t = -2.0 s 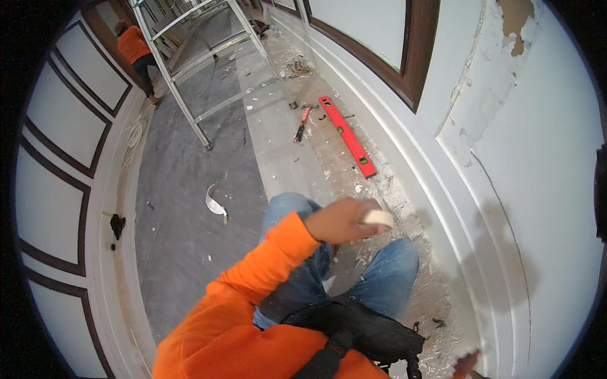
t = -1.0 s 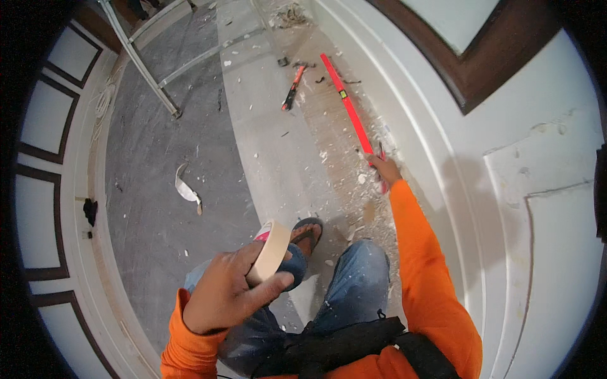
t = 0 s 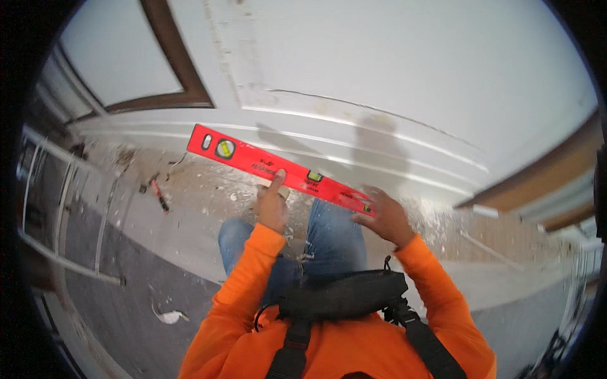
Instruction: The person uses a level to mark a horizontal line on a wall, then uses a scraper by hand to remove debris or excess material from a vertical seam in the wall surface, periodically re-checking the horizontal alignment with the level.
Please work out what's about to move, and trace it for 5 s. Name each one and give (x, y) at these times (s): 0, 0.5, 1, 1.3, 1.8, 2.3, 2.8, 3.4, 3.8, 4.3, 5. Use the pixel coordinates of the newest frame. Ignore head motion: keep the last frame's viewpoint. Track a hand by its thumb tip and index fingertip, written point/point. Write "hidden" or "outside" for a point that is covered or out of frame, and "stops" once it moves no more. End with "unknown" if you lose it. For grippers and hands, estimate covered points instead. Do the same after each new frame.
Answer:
red spirit level: (305, 181) (345, 149) (325, 112) (323, 107) (329, 109) (326, 109) (326, 106) (329, 106) (326, 106) (323, 106) (426, 130)
masking tape roll: (282, 193) (323, 166) (292, 158) (305, 127) (300, 124) (296, 121) (285, 118) (278, 114) (280, 115) (284, 114) (377, 132)
red utility knife: (309, 162) (377, 150) (355, 120) (357, 120) (365, 120) (412, 162) (402, 161) (330, 218) (328, 218) (328, 215) (319, 217)
left hand: (282, 173)/(277, 167) (320, 147)/(325, 149) (287, 135)/(294, 137) (295, 101)/(302, 109) (290, 98)/(293, 106) (290, 95)/(292, 102) (279, 93)/(282, 99) (274, 87)/(278, 94) (275, 87)/(279, 94) (278, 89)/(281, 95) (370, 102)/(374, 109)
right hand: (356, 218)/(367, 183) (380, 163)/(383, 138) (357, 126)/(362, 112) (357, 125)/(361, 110) (365, 128)/(369, 111) (416, 129)/(417, 132) (399, 132)/(415, 131) (320, 201)/(317, 204) (317, 200)/(315, 202) (320, 198)/(317, 202) (312, 194)/(310, 202)

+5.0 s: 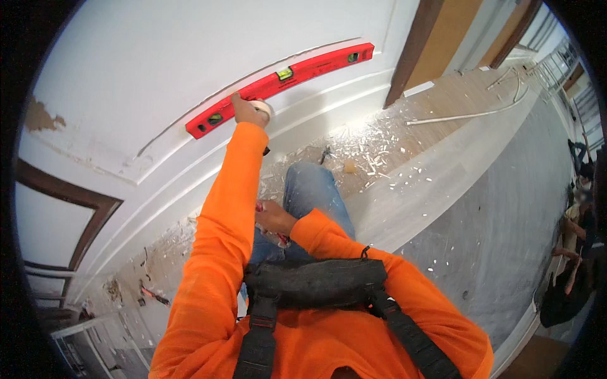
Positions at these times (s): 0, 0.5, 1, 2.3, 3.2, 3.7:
red spirit level: (285, 78) (300, 71) (299, 72) (299, 71) (243, 99) (204, 124)
masking tape roll: (262, 110) (285, 96) (281, 101) (281, 101) (223, 134) (182, 161)
red utility knife: (269, 226) (277, 240) hidden hidden (277, 210) (276, 209)
left hand: (234, 92)/(244, 94) (255, 82)/(264, 86) (252, 80)/(267, 85) (254, 81)/(268, 83) (204, 114)/(211, 119) (164, 143)/(172, 144)
right hand: (246, 213)/(252, 219) (238, 219)/(238, 205) (232, 210)/(232, 206) (232, 209)/(235, 207) (254, 200)/(258, 205) (255, 201)/(257, 203)

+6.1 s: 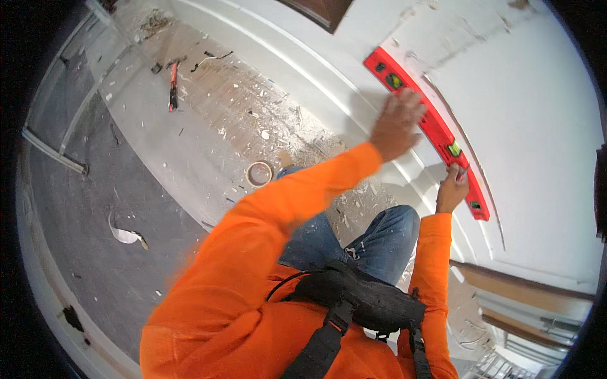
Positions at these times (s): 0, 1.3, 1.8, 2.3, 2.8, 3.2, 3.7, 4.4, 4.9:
red spirit level: (444, 142) (418, 96) (420, 87) (427, 87) (424, 84) (417, 74) (422, 80) (412, 87) (415, 76)
red utility knife: (460, 174) (390, 101) (405, 107) (411, 104) (411, 100) (413, 92) (409, 97) (391, 102) (403, 93)
left hand: (420, 136)/(425, 108) (442, 102)/(439, 90) (445, 102)/(442, 85) (449, 104)/(446, 90) (445, 103)/(443, 92) (432, 101)/(428, 95) (442, 101)/(441, 96) stops
right hand: (456, 166)/(452, 167) (393, 144)/(396, 143) (405, 176)/(409, 175) (408, 182)/(413, 180) (410, 182)/(413, 181) (411, 177)/(416, 177) (411, 174)/(414, 173) (378, 126)/(381, 126) (405, 181)/(408, 180)

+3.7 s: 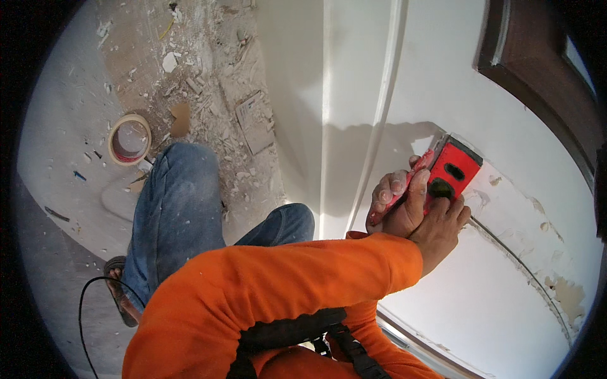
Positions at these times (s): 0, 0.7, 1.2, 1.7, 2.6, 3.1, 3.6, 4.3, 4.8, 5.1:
red spirit level: (444, 185) (430, 184) (444, 176) (448, 177) (422, 266) (418, 288) (46, 98) (67, 94) (109, 322) (109, 322)
red utility knife: (412, 174) (395, 172) (413, 169) (418, 177) (353, 262) (348, 292) (329, 288) (389, 187) (388, 164) (400, 161)
left hand: (440, 228)/(441, 216) (443, 223)/(443, 211) (443, 225)/(443, 213) (441, 229)/(442, 219) (426, 219)/(452, 201) (420, 188)/(397, 159) unknown
right hand: (357, 268)/(355, 259) (358, 189)/(356, 180) (345, 270)/(344, 260) (345, 270)/(345, 262) (368, 253)/(362, 252) (371, 289)/(360, 287) (353, 280)/(343, 271) (433, 168)/(419, 148) (428, 147)/(415, 129) (434, 140)/(424, 134)

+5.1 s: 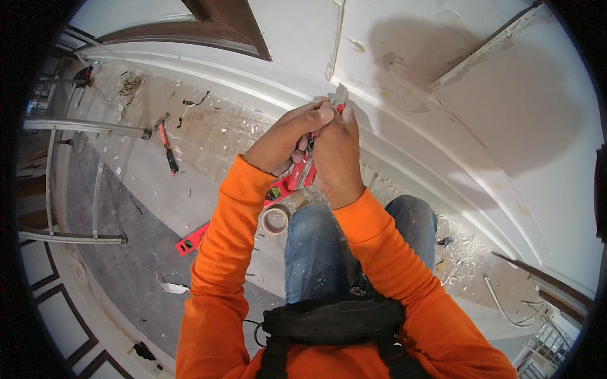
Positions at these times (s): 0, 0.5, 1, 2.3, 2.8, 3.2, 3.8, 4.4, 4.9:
red utility knife: (315, 142) (306, 136) (311, 142) (335, 165) (378, 193) (345, 146) (336, 138) (341, 146) (365, 158)
left hand: (324, 106)/(337, 111) (319, 98)/(324, 117) (308, 101)/(324, 106) (320, 94)/(324, 94) (361, 112)/(350, 109) (320, 106)/(332, 110) (322, 88)/(329, 93) (326, 88)/(330, 95) (355, 100)/(355, 112)
right hand: (328, 102)/(322, 108) (319, 90)/(316, 96) (330, 111)/(307, 116) (352, 123)/(338, 131) (389, 159)/(373, 165) (337, 117)/(331, 124) (332, 99)/(323, 108) (341, 104)/(333, 118) (369, 116)/(355, 127)

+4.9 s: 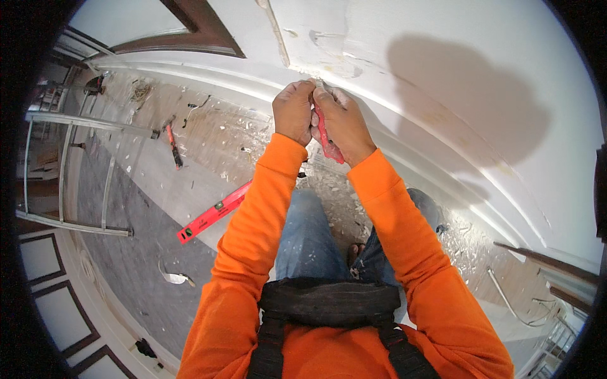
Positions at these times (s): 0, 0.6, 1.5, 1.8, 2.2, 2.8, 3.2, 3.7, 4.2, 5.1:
red utility knife: (323, 126) (299, 115) (315, 125) (320, 126) (329, 130) (336, 134) (362, 147) (374, 159) (424, 186) (424, 215)
left hand: (311, 80)/(312, 89) (288, 75)/(291, 80) (304, 79)/(306, 84) (311, 83)/(313, 88) (318, 85)/(321, 91) (322, 89)/(332, 92) (345, 96)/(349, 102) (363, 108)/(370, 113) (364, 104)/(366, 118) (346, 114)/(333, 82)
right hand: (319, 88)/(311, 100) (292, 82)/(288, 95) (311, 88)/(305, 99) (316, 89)/(310, 102) (327, 92)/(321, 106) (332, 99)/(327, 109) (354, 109)/(347, 116) (373, 122)/(365, 128) (433, 155)/(421, 161) (448, 191)/(432, 191)

